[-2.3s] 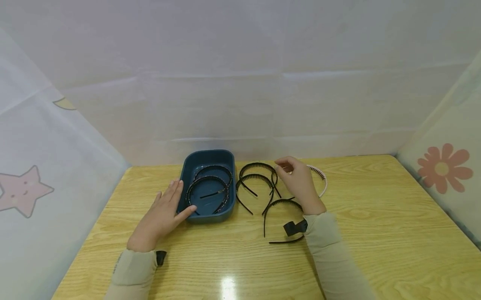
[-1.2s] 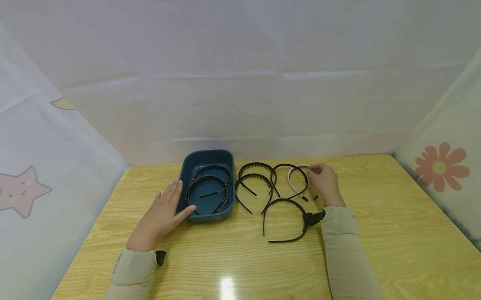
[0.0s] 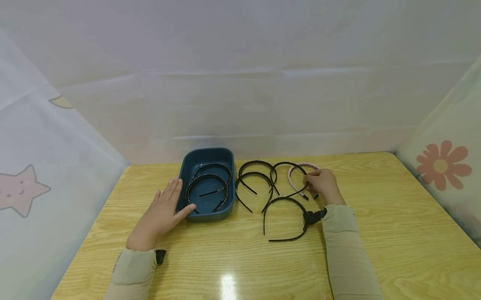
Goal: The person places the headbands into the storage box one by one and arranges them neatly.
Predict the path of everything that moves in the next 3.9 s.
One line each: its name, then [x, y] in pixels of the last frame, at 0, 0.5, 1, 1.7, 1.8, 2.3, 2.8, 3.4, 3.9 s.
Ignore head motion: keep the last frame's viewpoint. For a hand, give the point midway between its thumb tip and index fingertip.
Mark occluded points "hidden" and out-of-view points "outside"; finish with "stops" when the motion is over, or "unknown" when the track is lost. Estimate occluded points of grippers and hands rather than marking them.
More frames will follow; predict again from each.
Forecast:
black toothed headband: [289, 178] [288, 178] [287, 175] [280, 169] [278, 168] [271, 165] [262, 164] [251, 165] [237, 168]
right hand: [299, 176] [298, 174] [298, 172] [292, 167] [291, 166] [284, 163] [275, 162] [262, 163] [249, 167]

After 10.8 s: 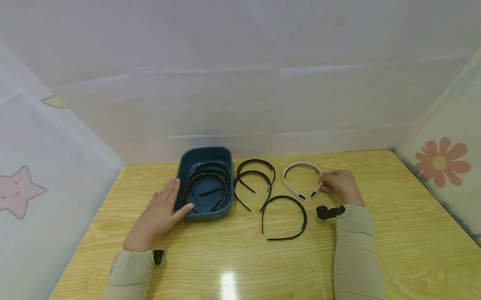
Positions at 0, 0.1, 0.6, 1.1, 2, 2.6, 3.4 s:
pink toothed headband: [302, 179] [302, 179] [301, 178] [297, 174] [284, 165] [271, 160] [248, 161]
right hand: [314, 176] [314, 176] [314, 173] [309, 169] [297, 162] [284, 158] [260, 161]

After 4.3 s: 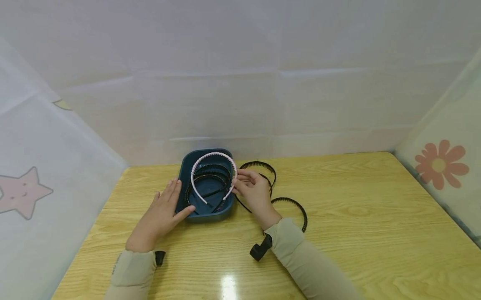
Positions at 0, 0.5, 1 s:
pink toothed headband: [213, 176] [203, 184] [204, 188]
right hand: [228, 176] [215, 182] [212, 185]

